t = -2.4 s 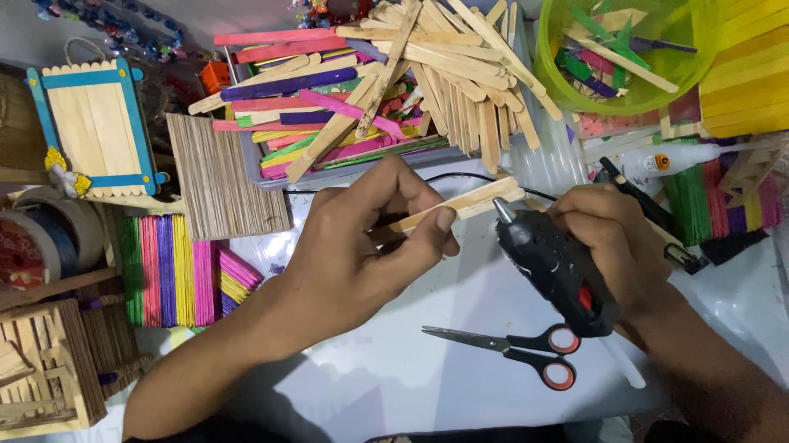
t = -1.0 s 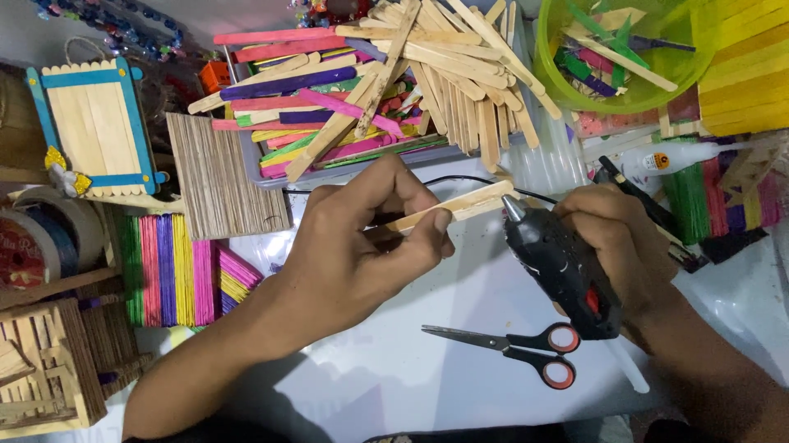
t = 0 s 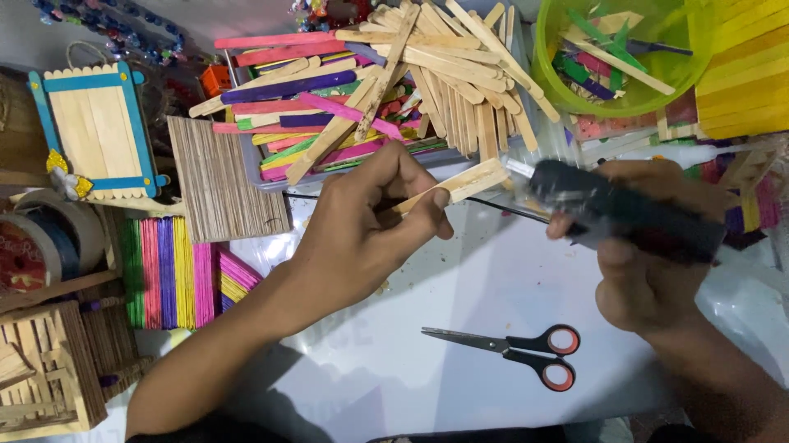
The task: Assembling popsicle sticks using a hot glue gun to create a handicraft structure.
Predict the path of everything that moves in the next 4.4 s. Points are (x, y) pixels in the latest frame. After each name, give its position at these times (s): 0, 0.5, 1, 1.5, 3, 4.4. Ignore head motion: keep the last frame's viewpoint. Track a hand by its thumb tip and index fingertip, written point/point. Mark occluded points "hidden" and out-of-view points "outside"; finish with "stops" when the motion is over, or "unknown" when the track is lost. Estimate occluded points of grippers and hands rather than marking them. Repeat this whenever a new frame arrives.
black hot glue gun: (616, 212) (642, 201) (638, 203) (614, 214) (614, 202) (615, 209)
left hand: (445, 196)/(428, 211) (451, 209)/(433, 214) (455, 215)/(440, 223) stops
right hand: (602, 251)/(599, 189) (620, 233)/(663, 175) (617, 237)/(637, 215) (621, 250)/(669, 168) (619, 227)/(672, 198) (631, 230)/(637, 183)

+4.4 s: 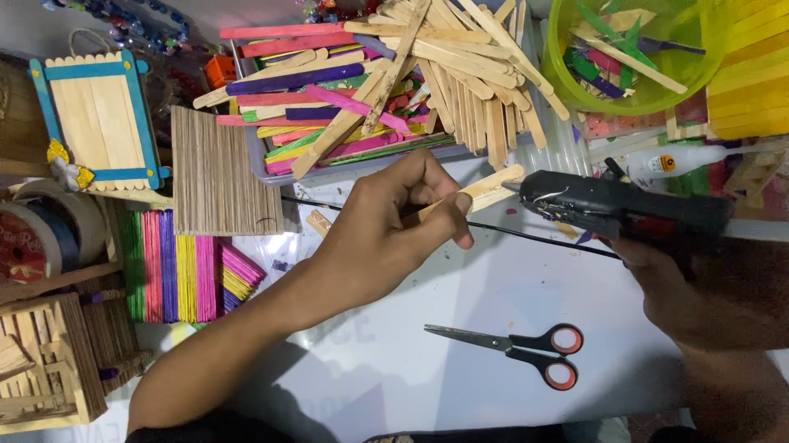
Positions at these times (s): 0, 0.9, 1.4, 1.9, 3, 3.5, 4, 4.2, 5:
black hot glue gun: (623, 209) (623, 211) (637, 211) (647, 224) (598, 266) (591, 249) (598, 236) (603, 224) (599, 214)
right hand: (639, 231)/(645, 183) (637, 233)/(647, 173) (637, 235)/(705, 188) (629, 242)/(615, 231) (565, 247)/(572, 245) (561, 230)/(572, 238) (551, 233)/(560, 214) (550, 227)/(566, 215) (555, 225)/(561, 206)

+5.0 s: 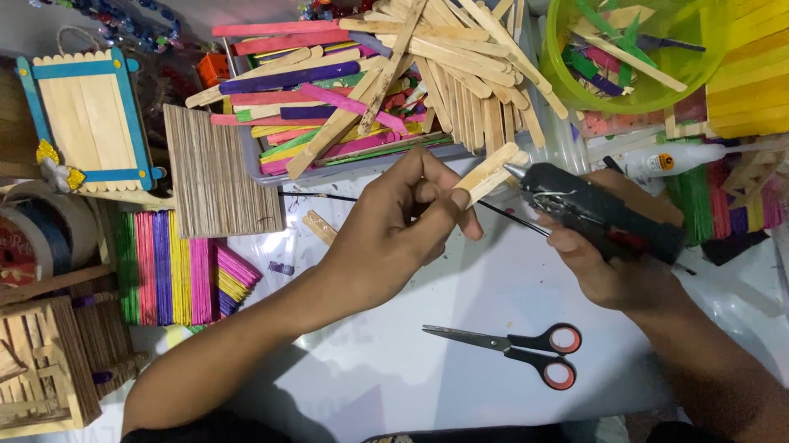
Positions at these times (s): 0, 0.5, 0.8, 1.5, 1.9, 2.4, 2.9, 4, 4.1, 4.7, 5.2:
right hand: (555, 224)/(561, 205) (553, 228)/(563, 215) (551, 229)/(557, 211) (553, 226)/(561, 213) (559, 233)/(572, 197) (552, 230)/(565, 204) (551, 227)/(561, 213) (560, 219)/(567, 212) (560, 220)/(572, 214) (560, 222)/(563, 223) (555, 224)/(560, 213)

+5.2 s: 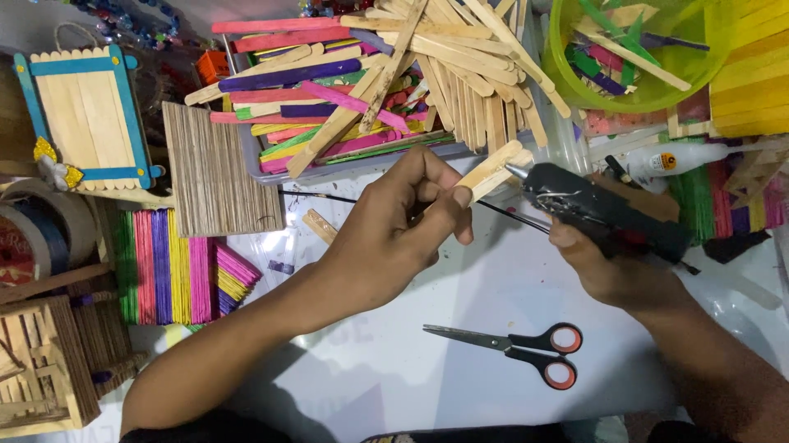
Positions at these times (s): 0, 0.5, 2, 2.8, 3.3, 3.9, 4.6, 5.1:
black hot glue gun: (604, 213) (603, 228) (558, 247) (556, 250) (545, 257) (541, 259) (556, 250) (560, 254)
right hand: (557, 223)/(561, 212) (555, 226)/(564, 205) (551, 224)/(549, 213) (541, 212)/(545, 205) (539, 219)/(549, 211) (538, 223)/(546, 211) (553, 209)/(550, 205) (547, 202)/(550, 210)

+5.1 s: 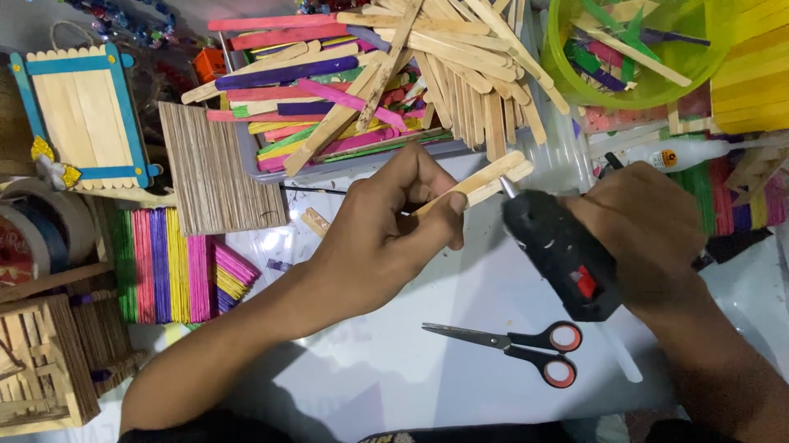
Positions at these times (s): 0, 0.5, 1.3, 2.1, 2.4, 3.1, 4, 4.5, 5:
black hot glue gun: (558, 252) (567, 256) (573, 254) (544, 263) (546, 261) (553, 260) (553, 263) (555, 263) (577, 252)
left hand: (461, 201)/(449, 209) (457, 208)/(439, 218) stops
right hand: (546, 201)/(549, 208) (558, 208)/(560, 211) (554, 199)/(581, 232) (539, 235)/(550, 216) (546, 206)/(548, 211) (542, 210)/(552, 217) (548, 205)/(549, 210) (554, 201)/(561, 215) (555, 198)/(572, 220)

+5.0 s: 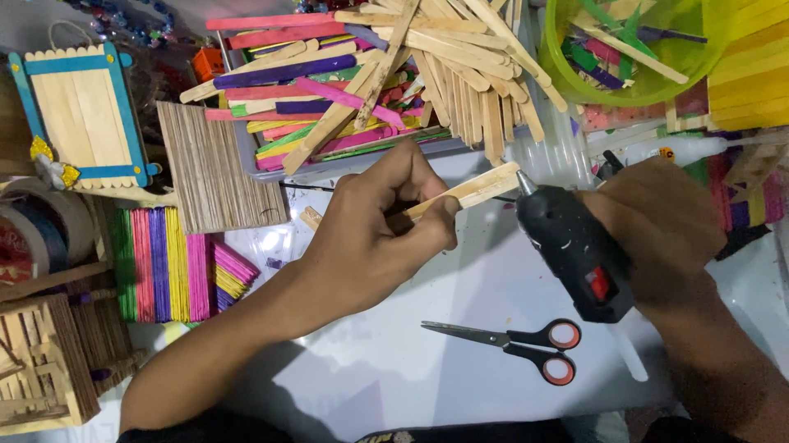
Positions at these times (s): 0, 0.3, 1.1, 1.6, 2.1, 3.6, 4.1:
black hot glue gun: (574, 251) (550, 259) (567, 255) (556, 258) (534, 265) (546, 261) (570, 253)
right hand: (552, 197)/(569, 219) (540, 205)/(553, 213) (540, 210)/(553, 215) (534, 216)/(541, 211) (529, 220)/(532, 204) (534, 222)/(533, 207) (548, 202)/(565, 216)

